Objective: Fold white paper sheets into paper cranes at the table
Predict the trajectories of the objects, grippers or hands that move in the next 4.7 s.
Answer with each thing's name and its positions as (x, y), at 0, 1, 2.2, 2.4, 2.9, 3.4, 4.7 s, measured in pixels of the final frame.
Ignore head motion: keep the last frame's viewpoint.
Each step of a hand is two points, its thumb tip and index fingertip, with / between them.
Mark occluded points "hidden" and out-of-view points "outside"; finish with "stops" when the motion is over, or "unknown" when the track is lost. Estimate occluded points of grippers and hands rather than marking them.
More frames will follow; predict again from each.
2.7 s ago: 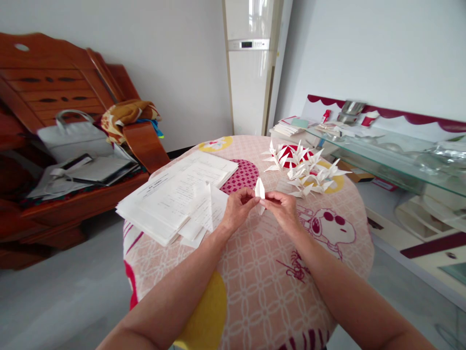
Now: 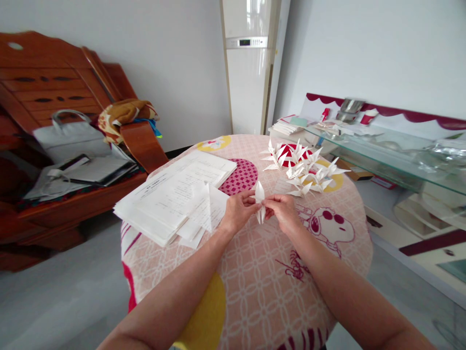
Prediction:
left hand: (263, 206)/(261, 195) (260, 205)/(258, 196) (258, 205)/(258, 196) (256, 204)/(255, 194) (259, 205)/(258, 197) (261, 205)/(257, 200) (257, 198)/(250, 207)
right hand: (261, 202)/(262, 205) (258, 203)/(261, 207) (256, 206)/(257, 207) (254, 208)/(254, 209) (257, 208)/(259, 212) (259, 209)/(262, 214) (255, 210)/(263, 221)

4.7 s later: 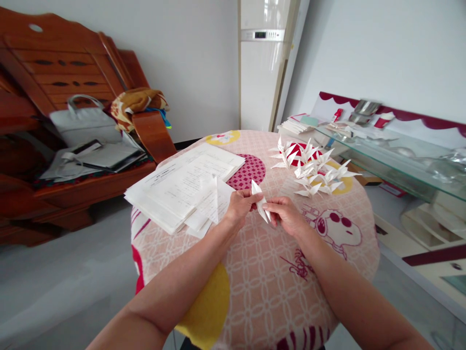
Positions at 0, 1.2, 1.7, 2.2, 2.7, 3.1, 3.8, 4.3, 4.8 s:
partly folded white paper crane: (260, 201) (257, 200) (257, 200) (269, 195) (270, 202) (265, 209) stops
left hand: (266, 194)/(258, 202) (261, 192)/(254, 198) (258, 191)/(252, 194) (265, 201)/(259, 205) (263, 206)/(259, 210) (260, 208)/(265, 210) (260, 219)/(266, 215) stops
right hand: (263, 206)/(270, 217) (259, 210)/(263, 219) (264, 209)/(266, 217) (282, 185)/(284, 194) (271, 200)/(276, 209) (264, 207)/(273, 216) (274, 215)/(263, 213) (272, 216)/(263, 213) (268, 217)/(266, 219)

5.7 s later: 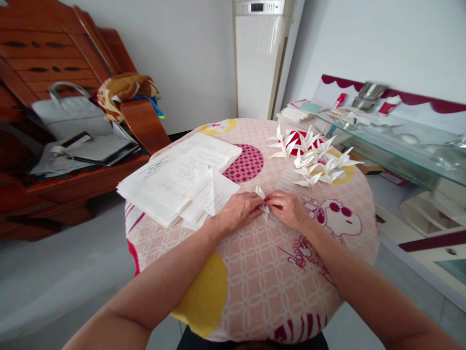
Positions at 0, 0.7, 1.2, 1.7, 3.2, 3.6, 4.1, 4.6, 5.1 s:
partly folded white paper crane: (263, 202) (261, 203) (262, 202) (261, 201) (261, 201) (261, 200) (261, 199) (262, 190) (262, 195)
left hand: (262, 211)/(262, 209) (257, 201)/(257, 206) (257, 201)/(259, 204) (256, 200)/(255, 203) (255, 196)/(253, 198) (256, 197)/(254, 196) (257, 199)/(261, 176) (263, 193)/(260, 182) (263, 197)/(262, 191)
right hand: (270, 205)/(263, 209) (267, 201)/(264, 206) (267, 199)/(266, 205) (265, 199)/(268, 205) (264, 196)/(265, 202) (265, 200)/(265, 201) (267, 200)/(265, 198) (264, 193)/(263, 197) (267, 197)/(267, 203)

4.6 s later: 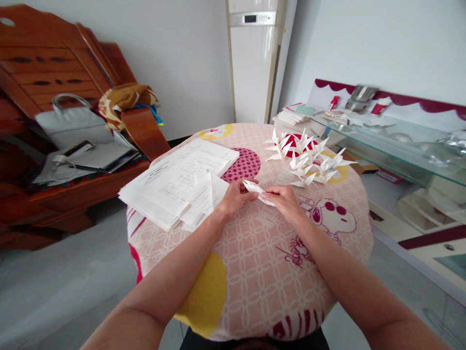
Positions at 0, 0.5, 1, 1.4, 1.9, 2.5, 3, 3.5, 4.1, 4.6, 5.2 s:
partly folded white paper crane: (258, 192) (259, 197) (267, 187) (264, 185) (263, 192) (259, 208) (259, 203) stops
left hand: (260, 194)/(257, 184) (260, 198)/(259, 192) (260, 188)/(255, 192) (261, 190)/(257, 192) (254, 193)/(259, 192) (254, 213)/(256, 215) (254, 208)/(252, 212) (254, 206)/(251, 210) (254, 206)/(251, 209) (253, 207)/(252, 206) (254, 206)/(252, 200)
right hand: (261, 195)/(260, 198) (263, 198)/(265, 204) (264, 193)/(265, 191) (265, 191)/(264, 195) (266, 193)/(262, 195) (264, 214)/(264, 220) (264, 209)/(267, 215) (263, 208)/(265, 212) stops

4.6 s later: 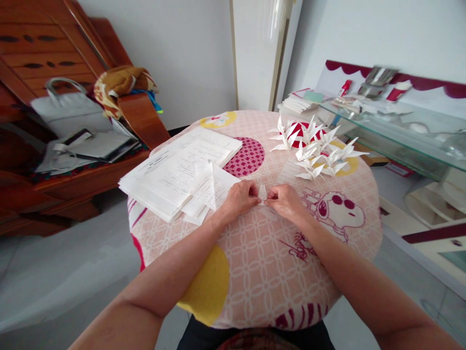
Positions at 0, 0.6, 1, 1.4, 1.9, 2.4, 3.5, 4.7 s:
partly folded white paper crane: (263, 194) (262, 195) (262, 195) (261, 194) (266, 193) (259, 180) (258, 184) (257, 174)
left hand: (256, 199)/(255, 198) (257, 198)/(255, 192) (256, 195)/(255, 191) (257, 199)/(256, 187) (261, 200)/(260, 195) (258, 187)/(253, 179) (255, 188)/(257, 180) (261, 180)/(252, 173)
right hand: (265, 202)/(268, 204) (266, 201)/(268, 203) (265, 199)/(268, 201) (265, 200)/(266, 197) (265, 203)/(269, 205) (258, 190)/(264, 193) (259, 191)/(261, 190) (262, 180)/(262, 186)

